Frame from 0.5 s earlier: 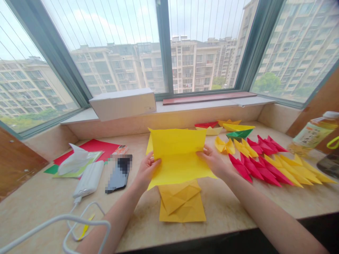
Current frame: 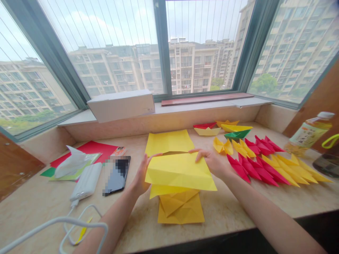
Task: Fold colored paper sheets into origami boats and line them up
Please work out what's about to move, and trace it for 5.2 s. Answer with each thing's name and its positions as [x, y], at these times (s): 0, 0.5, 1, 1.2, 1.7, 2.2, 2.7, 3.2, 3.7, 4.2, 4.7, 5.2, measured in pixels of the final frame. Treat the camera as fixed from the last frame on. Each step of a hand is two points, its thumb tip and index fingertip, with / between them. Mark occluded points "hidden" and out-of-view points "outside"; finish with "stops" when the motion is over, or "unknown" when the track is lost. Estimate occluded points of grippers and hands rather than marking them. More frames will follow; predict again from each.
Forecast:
yellow origami paper sheet: [179, 173] [176, 164] [176, 164] [176, 168] [178, 170] [179, 173] [186, 147] [170, 156] [173, 158] [174, 183] [168, 190] [175, 188]
left hand: [151, 155]/[163, 155] [161, 160]/[160, 153] [164, 163]/[166, 157] [165, 164]/[167, 159] [167, 166]/[170, 161] [167, 168]/[172, 160] [159, 160]/[161, 153] [170, 171]/[176, 163] [168, 166]/[168, 159] [168, 167]/[168, 157] [168, 166]/[172, 166] [175, 176]/[174, 170]
right hand: [199, 162]/[198, 164] [198, 149]/[190, 145] [193, 157]/[187, 152] [191, 162]/[185, 157] [190, 161]/[186, 150] [191, 158]/[186, 156] [200, 156]/[195, 150] [184, 175]/[178, 175] [182, 166]/[185, 149] [194, 153]/[181, 158] [186, 182]/[173, 178] [181, 177]/[177, 165]

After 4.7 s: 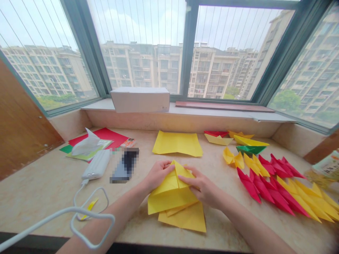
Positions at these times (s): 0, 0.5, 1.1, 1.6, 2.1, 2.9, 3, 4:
yellow origami paper sheet: [172, 189] [180, 188] [178, 183] [180, 180] [181, 181] [178, 183] [178, 183] [181, 179]
left hand: [176, 166]/[179, 166] [182, 177]/[181, 170] [175, 181]/[180, 174] [177, 199]/[182, 186] [172, 191]/[175, 191] [167, 178]/[179, 178] [166, 179]/[178, 180] [178, 182]/[178, 181]
right hand: [191, 186]/[179, 178] [187, 179]/[185, 166] [189, 196]/[182, 185] [188, 190]/[182, 189] [189, 181]/[186, 186] [190, 182]/[184, 179] [189, 184]/[184, 179] [188, 180]/[187, 180]

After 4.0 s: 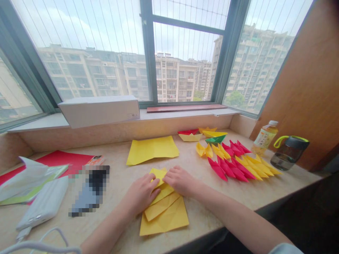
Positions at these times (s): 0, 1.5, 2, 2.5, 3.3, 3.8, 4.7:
yellow origami paper sheet: [161, 185] [156, 169] [149, 175] [151, 174] [150, 171] [149, 168] [144, 166]
left hand: [158, 189]/[158, 188] [142, 173]/[146, 162] unknown
right hand: [168, 183]/[167, 184] [164, 183]/[163, 166] [169, 188]/[157, 183] [165, 190]/[153, 185] [167, 178]/[161, 174] [168, 175]/[165, 165] [170, 171]/[163, 178]

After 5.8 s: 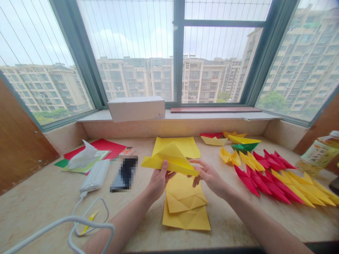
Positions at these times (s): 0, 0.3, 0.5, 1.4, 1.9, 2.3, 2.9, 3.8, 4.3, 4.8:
yellow origami paper sheet: [171, 159] [167, 156] [167, 156] [171, 164] [178, 152] [181, 151] [182, 154] [179, 152] [183, 156] [182, 155]
left hand: [167, 160]/[169, 154] [165, 158]/[165, 152] [165, 159]/[165, 153] [172, 169]/[178, 161] [159, 158]/[155, 151] [160, 159]/[161, 153] [166, 162]/[171, 166] [161, 158]/[162, 159] [169, 167]/[171, 159] [167, 165]/[171, 160]
right hand: [193, 167]/[189, 164] [199, 164]/[196, 162] [195, 168]/[192, 163] [196, 165]/[194, 172] [201, 160]/[198, 164] [203, 158]/[198, 159] [206, 156]/[201, 155] [201, 158]/[198, 157] [202, 156]/[199, 153] [202, 160]/[198, 155]

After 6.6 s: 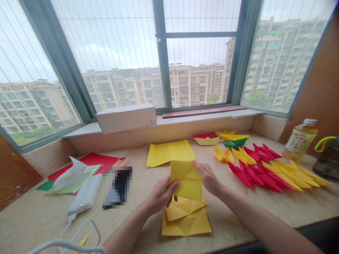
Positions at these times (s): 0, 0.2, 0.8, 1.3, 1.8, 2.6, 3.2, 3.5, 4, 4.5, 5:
yellow origami paper sheet: [186, 180] [182, 174] [176, 163] [181, 174] [179, 175] [177, 175] [181, 178] [182, 176] [184, 172] [181, 172] [180, 170]
left hand: [179, 183]/[181, 186] [177, 177]/[179, 176] [170, 172]/[176, 169] [172, 175]/[173, 166] [169, 171]/[165, 158] [169, 171]/[168, 160] [185, 190]/[184, 171] [185, 186]/[190, 183] [181, 188]/[181, 167] [171, 181]/[177, 170] [176, 178]/[175, 164]
right hand: [193, 161]/[185, 173] [192, 162]/[186, 159] [189, 173]/[183, 165] [194, 165]/[191, 174] [192, 165]/[190, 160] [185, 177]/[178, 170] [184, 179]/[181, 180] [184, 176]/[187, 176] [188, 166]/[186, 169] [186, 172]/[183, 172] [185, 169]/[186, 166]

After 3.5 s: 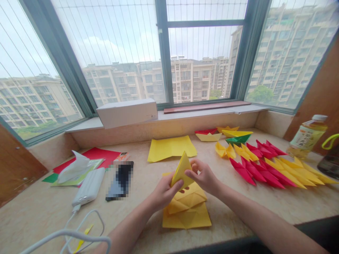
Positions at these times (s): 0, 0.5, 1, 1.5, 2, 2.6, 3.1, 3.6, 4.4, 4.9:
yellow origami paper sheet: [183, 171] [184, 168] [181, 167] [181, 166] [185, 164] [188, 170] [181, 173] [186, 180] [181, 173] [182, 180]
left hand: [185, 181]/[190, 178] [182, 182]/[181, 162] [172, 176]/[178, 165] [176, 173]/[175, 159] [181, 179]/[186, 178] [184, 178]/[187, 180] [177, 171]/[176, 168] [183, 180]/[182, 179] [180, 176]/[175, 178] [184, 179]/[184, 171]
right hand: [185, 171]/[187, 171] [189, 161]/[187, 164] [187, 167]/[184, 167] [186, 165]/[187, 161] [189, 164]/[188, 158] [189, 166]/[190, 171] [189, 167]/[184, 180] [188, 178]/[177, 176] [187, 171]/[185, 172] [183, 175]/[184, 166]

